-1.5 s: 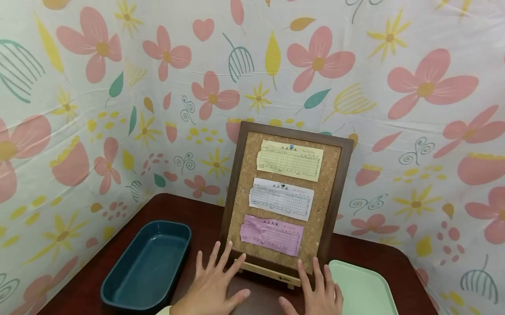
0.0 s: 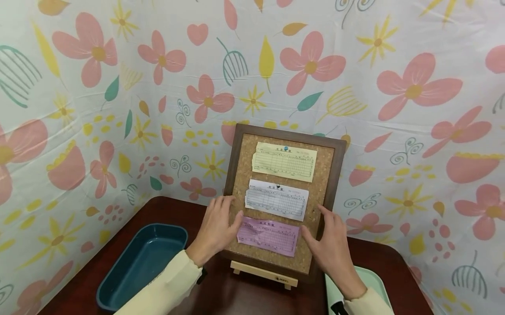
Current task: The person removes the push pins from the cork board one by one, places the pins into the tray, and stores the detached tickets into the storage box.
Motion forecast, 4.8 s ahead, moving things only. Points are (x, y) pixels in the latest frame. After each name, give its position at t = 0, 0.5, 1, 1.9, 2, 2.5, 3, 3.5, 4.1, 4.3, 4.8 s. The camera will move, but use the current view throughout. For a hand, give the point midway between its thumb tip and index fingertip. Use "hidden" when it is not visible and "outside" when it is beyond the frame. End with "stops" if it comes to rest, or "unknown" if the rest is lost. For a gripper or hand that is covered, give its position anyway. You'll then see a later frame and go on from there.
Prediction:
left hand: (248, 205) (250, 196) (250, 187) (256, 179) (256, 178) (257, 176) (259, 170) (261, 169) stops
right hand: (319, 217) (318, 208) (316, 199) (313, 186) (312, 184) (309, 175) (303, 170) (300, 166) (293, 156) (292, 153) (293, 150)

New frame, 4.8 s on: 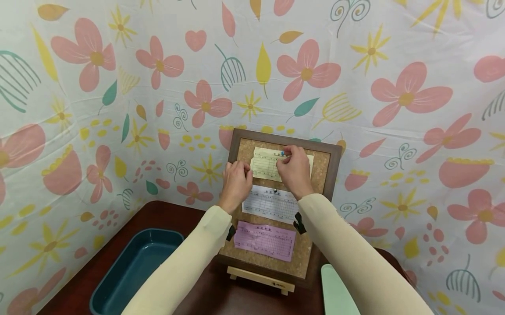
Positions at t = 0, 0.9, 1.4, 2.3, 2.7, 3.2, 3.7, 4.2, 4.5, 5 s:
yellow paper ticket: (281, 165) (282, 166) (282, 166) (280, 169) (277, 171) (267, 171) (249, 168) (226, 169) (218, 177) (195, 186)
left hand: (259, 170) (259, 170) (259, 170) (259, 170) (256, 170) (243, 170) (224, 172) (205, 177) (195, 182) (173, 186)
right hand: (290, 154) (290, 152) (289, 154) (293, 159) (295, 164) (304, 175) (312, 192) (325, 208) (331, 217) (345, 235)

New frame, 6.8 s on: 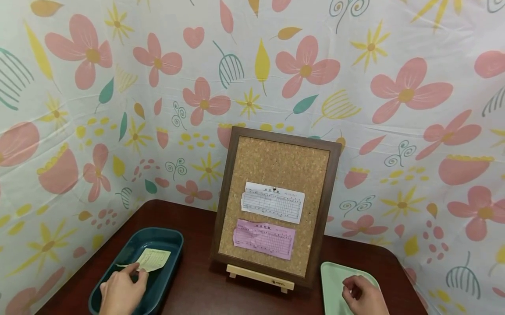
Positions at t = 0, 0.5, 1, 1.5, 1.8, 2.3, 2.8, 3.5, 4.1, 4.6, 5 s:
left hand: (148, 268) (155, 279) (149, 284) (110, 275) (108, 285) (112, 282) (118, 268) (146, 253) (181, 241) (200, 228) (209, 223)
right hand: (353, 287) (350, 308) unknown

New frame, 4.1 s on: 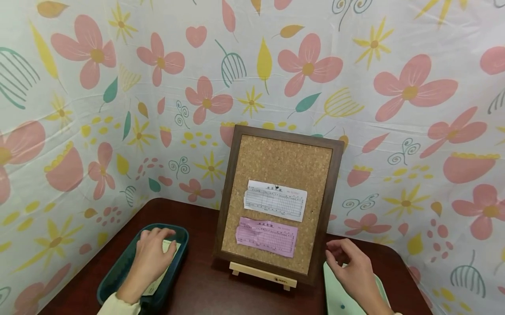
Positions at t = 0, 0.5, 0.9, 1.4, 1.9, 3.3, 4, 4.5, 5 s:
left hand: (184, 238) (203, 226) (212, 221) (224, 217) (234, 213) (254, 195) (258, 193) stops
right hand: (335, 250) (330, 244) (323, 241) (319, 235) (315, 230) (287, 193) (284, 188) stops

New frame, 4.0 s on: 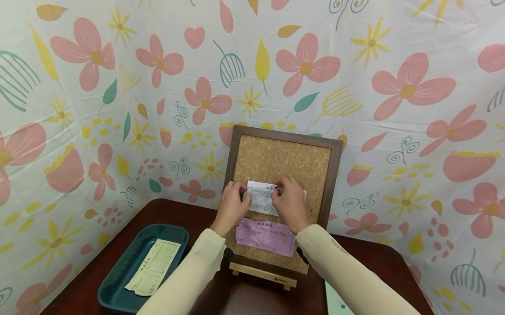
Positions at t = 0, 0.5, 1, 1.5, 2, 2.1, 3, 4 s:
white paper ticket: (275, 200) (274, 200) (274, 200) (273, 199) (263, 197) (258, 197) (195, 204) (150, 239)
left hand: (257, 193) (257, 192) (257, 192) (256, 191) (243, 190) (239, 189) (173, 203) (128, 242)
right hand: (283, 188) (282, 187) (282, 188) (283, 190) (294, 199) (297, 201) (337, 229) (354, 254)

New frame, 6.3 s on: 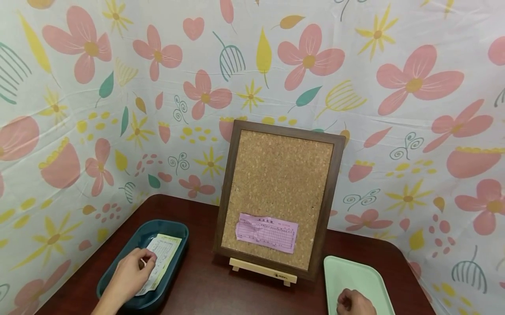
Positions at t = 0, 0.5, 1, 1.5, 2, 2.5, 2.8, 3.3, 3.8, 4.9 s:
left hand: (163, 260) (176, 256) (192, 248) (202, 240) (216, 235) (230, 228) (237, 227) (248, 222) (252, 223) (252, 219)
right hand: (349, 305) (350, 283) (344, 271) (337, 260) (327, 253) (310, 246) (302, 238) (290, 231) (282, 226) (276, 219)

